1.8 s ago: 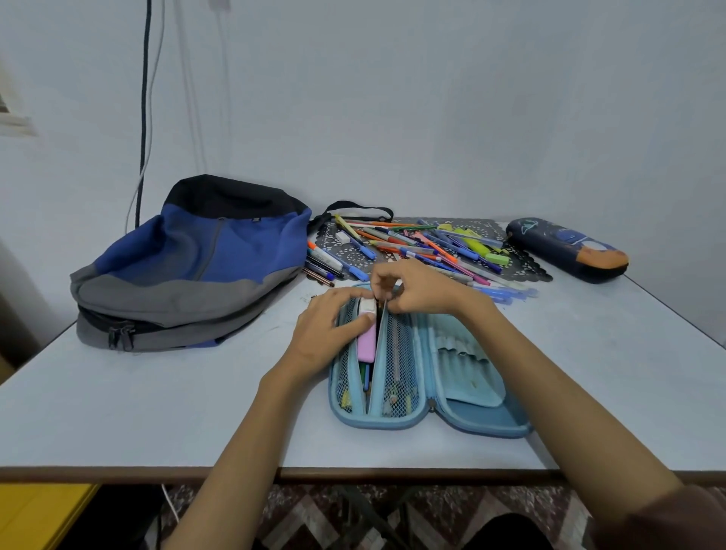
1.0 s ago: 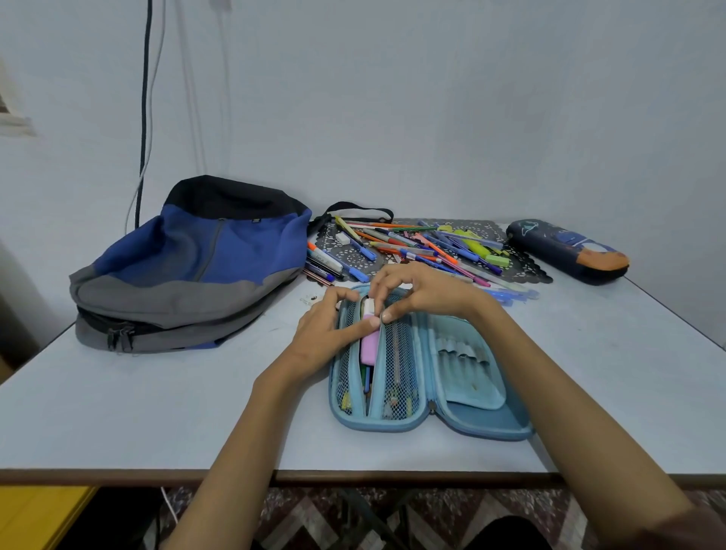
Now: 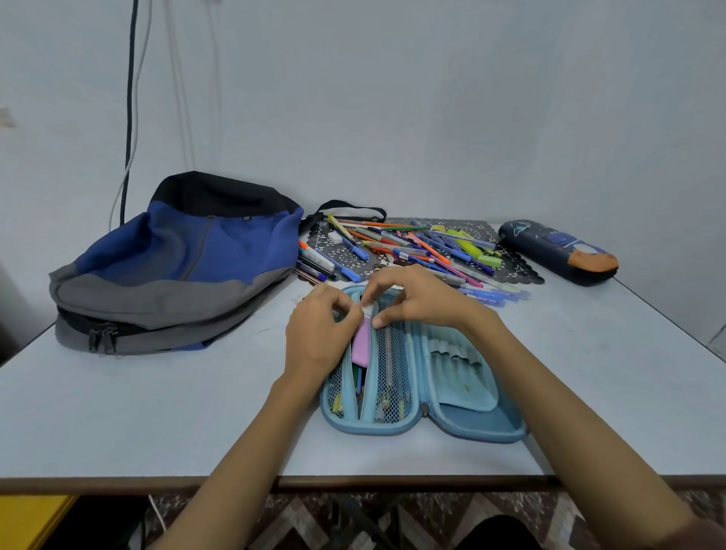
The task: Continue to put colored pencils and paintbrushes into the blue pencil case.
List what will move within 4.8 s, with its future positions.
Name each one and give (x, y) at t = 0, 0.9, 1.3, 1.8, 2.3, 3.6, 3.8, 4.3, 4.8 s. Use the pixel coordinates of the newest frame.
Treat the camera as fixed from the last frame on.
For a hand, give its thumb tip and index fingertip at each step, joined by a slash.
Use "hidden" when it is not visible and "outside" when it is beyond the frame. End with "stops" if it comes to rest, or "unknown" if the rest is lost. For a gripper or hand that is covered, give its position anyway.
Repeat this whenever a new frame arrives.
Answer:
left hand: (359, 304)/(354, 313) (367, 309)/(357, 315) (368, 310)/(355, 317) (367, 310)/(355, 318) (368, 309)/(354, 319) (332, 302)/(345, 293) stops
right hand: (371, 324)/(365, 303) (368, 281)/(367, 288) (380, 282)/(375, 287) (380, 285)/(377, 287) (370, 293)/(376, 299) (372, 295)/(362, 300) (362, 299)/(362, 305) (350, 303)/(368, 298) (353, 296)/(368, 291)

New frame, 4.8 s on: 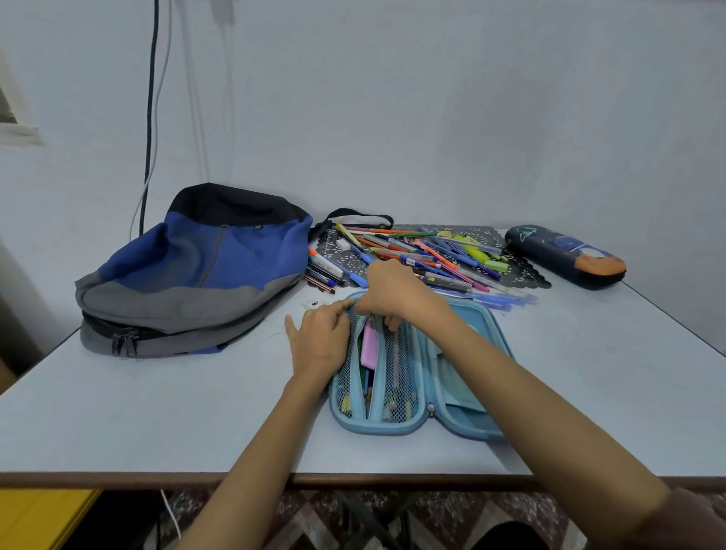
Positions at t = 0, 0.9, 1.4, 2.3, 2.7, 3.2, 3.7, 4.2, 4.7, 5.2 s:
light blue pencil case: (430, 371) (427, 372) (427, 371) (426, 371) (427, 370) (424, 370) (425, 370) (424, 370) (424, 369) (399, 375)
left hand: (339, 310)/(354, 299) (340, 309)/(356, 297) (351, 310)/(365, 307) (343, 308)/(359, 311) (342, 308)/(356, 301) (340, 309)/(354, 294) (338, 308)/(352, 295) (339, 306)/(351, 294) (341, 306)/(354, 299) (322, 312)/(324, 298)
right hand: (361, 301)/(376, 295) (346, 307)/(363, 296) (363, 309)/(373, 314) (360, 310)/(375, 318) (353, 307)/(373, 309) (352, 316)/(362, 316) (352, 352)/(359, 339) (351, 415)/(361, 421) (369, 360)/(378, 324) (340, 372)/(357, 319)

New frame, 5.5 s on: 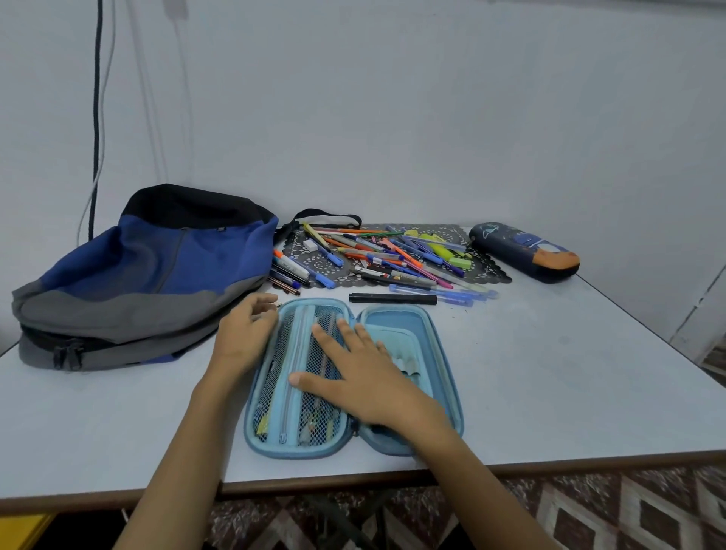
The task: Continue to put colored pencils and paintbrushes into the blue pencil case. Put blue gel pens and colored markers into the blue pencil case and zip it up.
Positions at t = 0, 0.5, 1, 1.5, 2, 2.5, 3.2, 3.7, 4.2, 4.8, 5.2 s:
light blue pencil case: (353, 379) (355, 379) (355, 380) (355, 380) (356, 379) (357, 380) (357, 384) (355, 388) (359, 389) (362, 394) (364, 394)
blue gel pen: (316, 277) (316, 277) (316, 277) (316, 277) (316, 277) (316, 277) (316, 277) (316, 277) (316, 277) (318, 277) (326, 208)
blue gel pen: (431, 296) (431, 296) (431, 296) (431, 296) (439, 285) (482, 218) (479, 271) (512, 290) (485, 250) (307, 260) (324, 203)
clear pen with blue cap: (456, 293) (442, 289) (456, 293) (521, 273) (479, 279) (511, 253) (478, 269) (506, 263) (487, 250) (303, 261) (327, 196)
left hand: (272, 315)/(280, 299) (276, 330)/(283, 304) (268, 321)/(282, 305) (344, 346)/(334, 304) (342, 345)/(334, 305) (341, 345)/(334, 305) (331, 293)/(333, 281) (320, 287)/(323, 294) (303, 298)/(316, 296) stops
right hand: (292, 373)/(313, 320) (451, 293)/(440, 288) (451, 307)/(454, 306) (523, 241)/(515, 247) (468, 294)/(479, 299) (526, 225)/(505, 229) (466, 300)/(476, 294) (478, 280)/(487, 279) (503, 222)/(492, 232) (326, 277)/(327, 274) (322, 221)/(324, 211)

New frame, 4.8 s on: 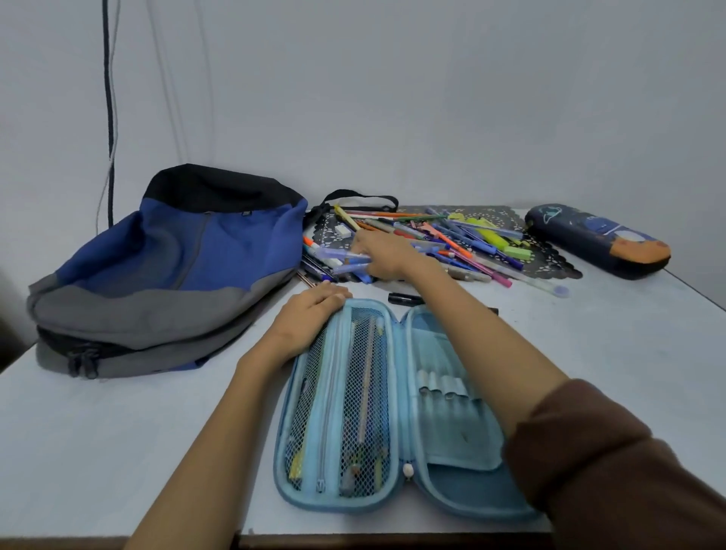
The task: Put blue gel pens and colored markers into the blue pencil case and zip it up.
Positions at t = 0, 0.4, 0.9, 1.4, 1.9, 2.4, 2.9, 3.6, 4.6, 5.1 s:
light blue pencil case: (406, 408) (409, 409) (408, 410) (409, 408) (404, 398) (400, 391) (404, 401) stops
blue gel pen: (365, 243) (365, 243) (365, 243) (368, 238) (384, 192) (431, 289) (427, 326) (418, 361) (421, 384) (421, 384)
blue gel pen: (354, 270) (364, 190) (388, 194) (416, 198) (448, 203) (471, 254) (459, 287) (429, 290) (459, 300) (457, 302)
blue gel pen: (346, 256) (371, 183) (396, 195) (424, 209) (456, 225) (484, 288) (484, 315) (486, 329) (473, 327) (472, 334)
clear pen with blue cap: (338, 253) (369, 175) (364, 222) (372, 224) (466, 184) (486, 248) (459, 258) (446, 281) (471, 288) (474, 292)
left hand: (346, 298)/(355, 294) (343, 297)/(355, 296) (342, 297)/(355, 297) (342, 297)/(355, 297) (342, 296)/(351, 295) (343, 299)/(348, 296) (406, 340)/(412, 307) (408, 351)/(413, 328) (405, 349)/(410, 326) (403, 348)/(410, 325)
right hand: (363, 270)/(363, 266) (360, 206)/(361, 194) (377, 245)/(385, 236) (390, 242)/(397, 240) (412, 198)/(421, 192) (439, 253)/(450, 254) (433, 285)/(438, 283) (413, 316)/(420, 320) (421, 267)/(425, 287) (426, 274)/(427, 279)

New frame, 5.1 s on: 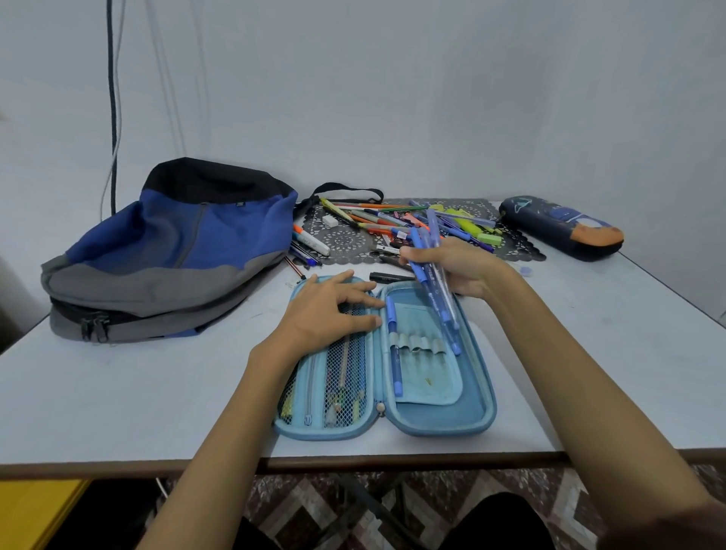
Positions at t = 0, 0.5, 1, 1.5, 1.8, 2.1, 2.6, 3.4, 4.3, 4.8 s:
blue gel pen: (425, 274) (405, 278) (412, 268) (408, 287) (406, 314) (404, 341) stops
blue gel pen: (440, 304) (434, 255) (439, 239) (436, 257) (436, 279) (435, 294) (430, 284) (419, 299) (416, 302) (413, 328)
clear pen with blue cap: (442, 268) (448, 250) (450, 237) (445, 251) (447, 278) (449, 295) (453, 290) hidden hidden (469, 305)
clear pen with blue cap: hidden (454, 245) (456, 235) (453, 255) (455, 282) (457, 297) (459, 291) hidden hidden (476, 309)
right hand: (400, 252)/(401, 258) (415, 230)/(425, 230) (419, 215)/(428, 216) (407, 237)/(422, 235) (396, 268)/(425, 258) (392, 289)/(424, 283) (401, 264)/(404, 272) (398, 273)/(413, 251) (399, 282)/(420, 253) (412, 285)/(409, 289)

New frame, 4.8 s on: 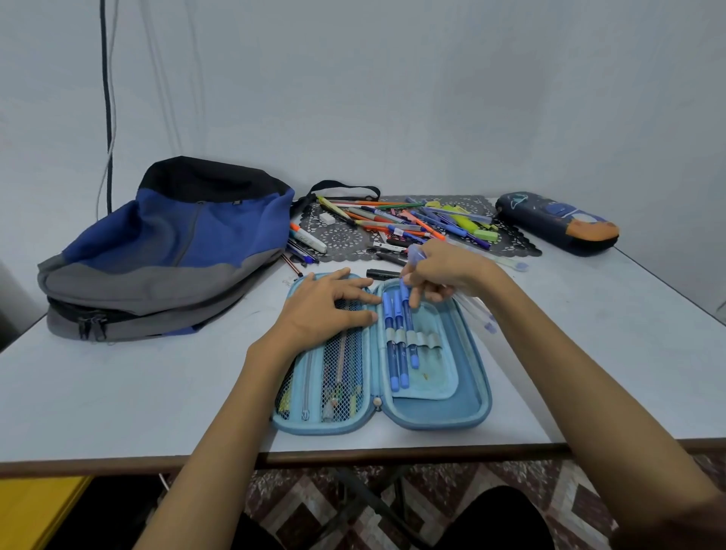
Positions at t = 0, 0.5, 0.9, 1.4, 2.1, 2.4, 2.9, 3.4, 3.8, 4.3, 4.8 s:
clear pen with blue cap: (465, 301) (445, 283) (431, 289) (429, 283) (418, 306) (420, 327) (423, 341) stops
clear pen with blue cap: (472, 304) (452, 283) (447, 285) (452, 280) (444, 293) (442, 300) (444, 297) (431, 285) (434, 285) (432, 288) (431, 300)
right hand: (409, 281)/(405, 285) (410, 237)/(412, 244) (408, 240)/(406, 253) (416, 235)/(417, 248) (411, 265)/(411, 269) (407, 275)/(421, 283) (401, 263)/(418, 280) (400, 250)/(421, 260) (404, 254)/(429, 262) (400, 260)/(426, 270) (404, 257)/(427, 257)

